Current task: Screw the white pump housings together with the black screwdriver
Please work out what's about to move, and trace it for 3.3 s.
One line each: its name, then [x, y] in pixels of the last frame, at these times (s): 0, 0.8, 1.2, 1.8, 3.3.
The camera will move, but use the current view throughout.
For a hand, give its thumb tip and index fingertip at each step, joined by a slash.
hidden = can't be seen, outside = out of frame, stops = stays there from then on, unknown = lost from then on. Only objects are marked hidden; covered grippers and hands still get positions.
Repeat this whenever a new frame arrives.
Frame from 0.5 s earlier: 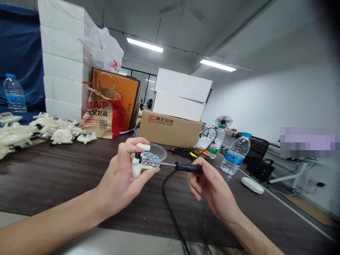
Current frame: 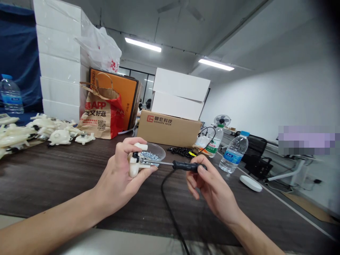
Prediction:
right hand: [198, 164]/[194, 172] [197, 162]/[195, 177] [198, 161]/[194, 180] [197, 162]/[195, 174] [193, 166]/[189, 175]

